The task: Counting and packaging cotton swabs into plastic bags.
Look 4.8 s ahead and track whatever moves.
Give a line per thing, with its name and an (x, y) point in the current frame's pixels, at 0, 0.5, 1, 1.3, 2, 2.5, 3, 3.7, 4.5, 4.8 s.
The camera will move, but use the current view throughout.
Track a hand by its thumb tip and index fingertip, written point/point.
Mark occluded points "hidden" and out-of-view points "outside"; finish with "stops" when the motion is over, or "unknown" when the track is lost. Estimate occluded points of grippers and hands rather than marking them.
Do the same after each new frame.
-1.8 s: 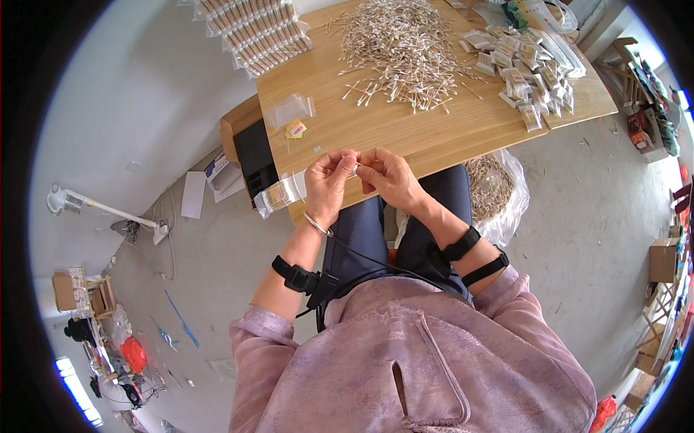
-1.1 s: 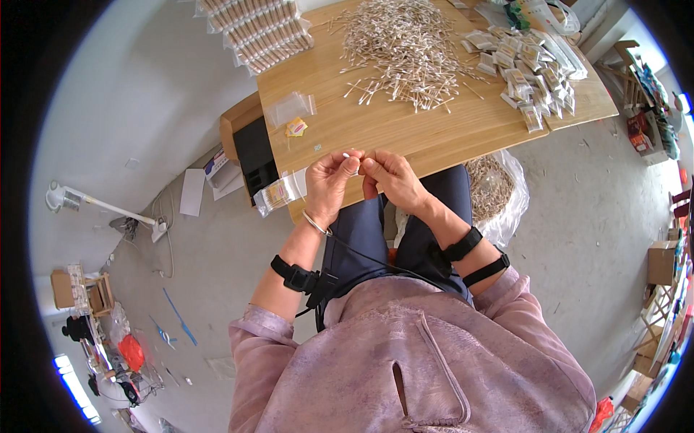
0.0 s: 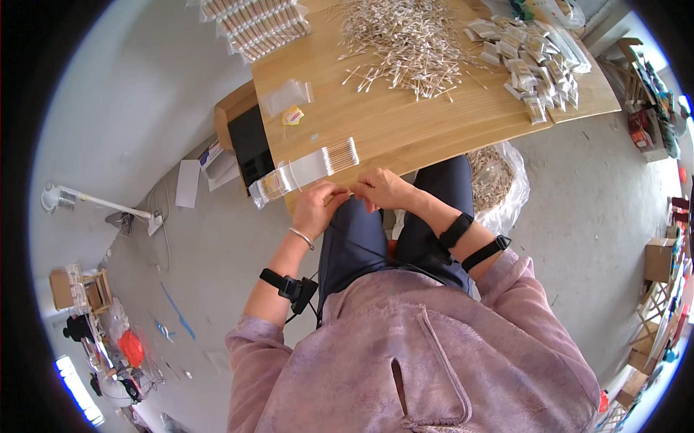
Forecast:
small bunch of cotton swabs: hidden hidden hidden hidden hidden hidden (342, 144) (345, 144) (354, 142) (359, 144)
left hand: (346, 194)/(341, 191) (343, 185)/(338, 180) (343, 177)/(325, 150) (347, 170)/(337, 152) (347, 170)/(344, 166) (348, 171)/(345, 167) (344, 148)/(339, 143) (363, 158)/(358, 149) (348, 139)/(348, 132) (350, 139)/(355, 136)
right hand: (353, 187)/(360, 197) (386, 157)/(387, 151) (449, 145)/(467, 127) (380, 154)/(379, 149) (359, 158)/(357, 155) (348, 161)/(349, 157) (351, 152)/(354, 150) (379, 123)/(380, 127) (364, 149)/(362, 149) (366, 152)/(367, 157)

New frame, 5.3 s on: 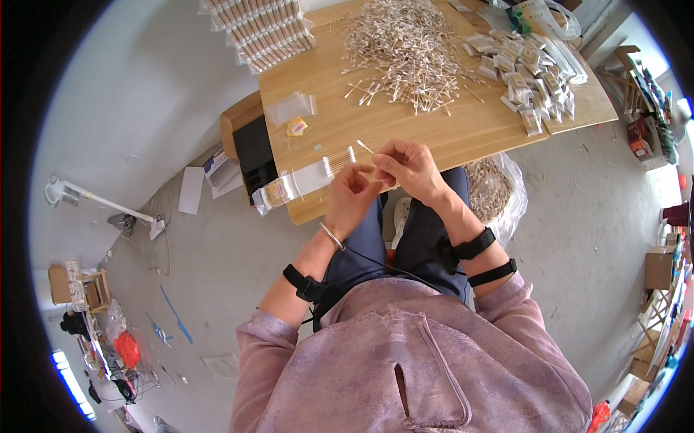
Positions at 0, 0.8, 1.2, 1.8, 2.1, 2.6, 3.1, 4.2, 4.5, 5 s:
row of cotton swabs: (339, 160) (339, 160) (339, 160) (339, 160) (328, 163) (324, 158) (323, 155) (317, 157) stops
small bunch of cotton swabs: (370, 150) (365, 153) (375, 147) (364, 191) hidden hidden hidden hidden hidden hidden
left hand: (376, 175)/(374, 177) (364, 155)/(364, 164) (388, 208)/(385, 213) (356, 206)/(350, 205) (345, 195)/(319, 164) (347, 181)/(317, 151) (320, 156)/(315, 145) (305, 161)/(314, 146) stops
right hand: (377, 157)/(375, 165) (372, 162)/(374, 167) (382, 154)/(379, 163) (367, 193)/(370, 191) (355, 182)/(355, 170) (357, 157)/(363, 134) (354, 141)/(358, 127) (335, 185)/(341, 153) stops

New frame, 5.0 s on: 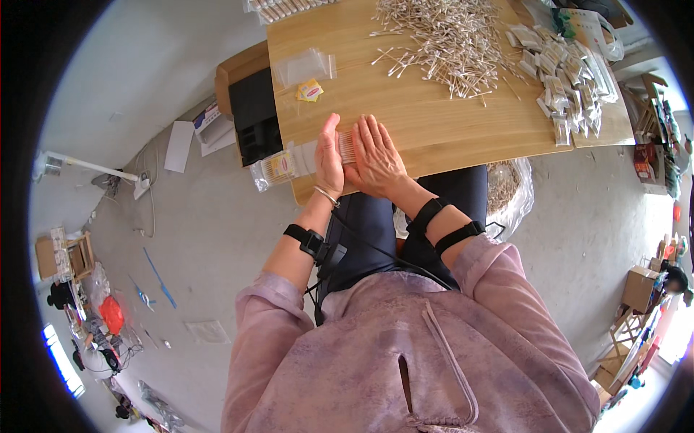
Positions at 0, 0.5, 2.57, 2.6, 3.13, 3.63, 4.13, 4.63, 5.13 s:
left hand: (318, 132)/(331, 114) (355, 178)/(347, 159) (368, 176)/(348, 146) (368, 176)/(348, 147) (369, 173)/(346, 143) (370, 170)/(345, 141) stops

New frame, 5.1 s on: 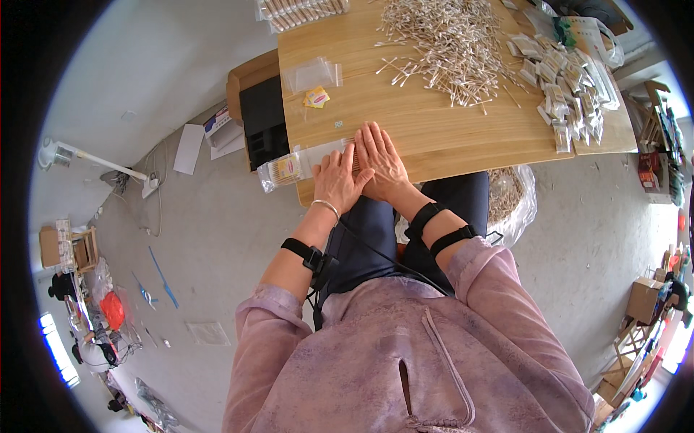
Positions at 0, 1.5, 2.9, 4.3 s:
pair of cotton swabs: hidden (347, 136) (353, 120) (353, 120)
left hand: (375, 171)/(350, 144) (348, 151)/(347, 142) (334, 142)/(337, 129) (326, 147)/(329, 127)

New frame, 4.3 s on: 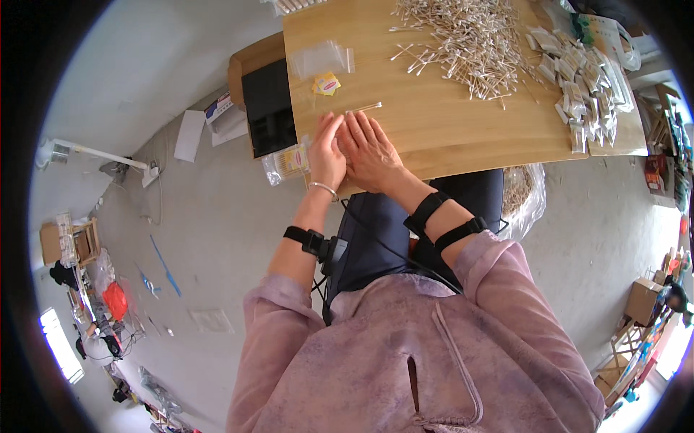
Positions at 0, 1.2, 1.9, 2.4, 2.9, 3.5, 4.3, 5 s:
left hand: (335, 136)/(339, 115) (311, 134)/(322, 116) (317, 137)/(326, 119) (327, 140)/(325, 119) (336, 145)/(331, 118) (349, 173)/(341, 152) (366, 181)/(344, 153) (364, 173)/(343, 146)
right hand: (342, 160)/(345, 124) (363, 136)/(369, 105) (351, 167)/(353, 130) (340, 171)/(351, 130) (342, 169)/(350, 131) (341, 177)/(352, 128) (349, 175)/(350, 128) (348, 173)/(350, 128)

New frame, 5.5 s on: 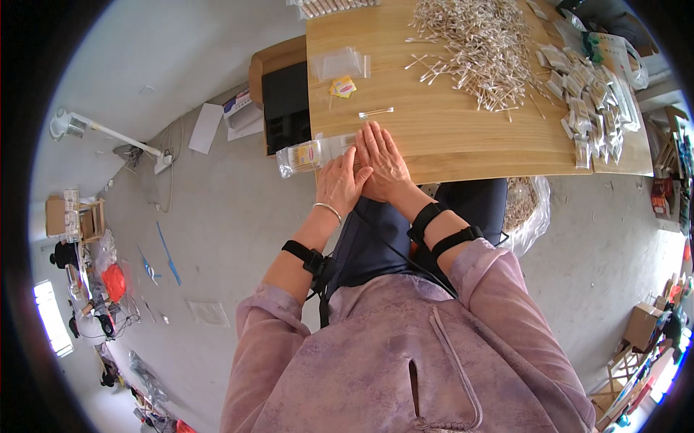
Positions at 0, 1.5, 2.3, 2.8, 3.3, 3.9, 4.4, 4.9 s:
row of cotton swabs: (354, 145) hidden (353, 152) (351, 148) (348, 150) (336, 152) (326, 154) (324, 155)
left hand: (371, 168)/(352, 142) (352, 160)/(350, 138) (328, 136)/(334, 119) (323, 142)/(335, 125) (326, 140)/(327, 121) (303, 154)/(289, 139) (304, 155)/(297, 140) (295, 153)/(290, 138)
right hand: (355, 168)/(362, 130) (352, 178)/(362, 134) (350, 176)/(361, 140) (347, 165)/(360, 133) (346, 169)/(359, 136) (339, 169)/(351, 134) (324, 173)/(336, 137) (325, 165)/(334, 129)

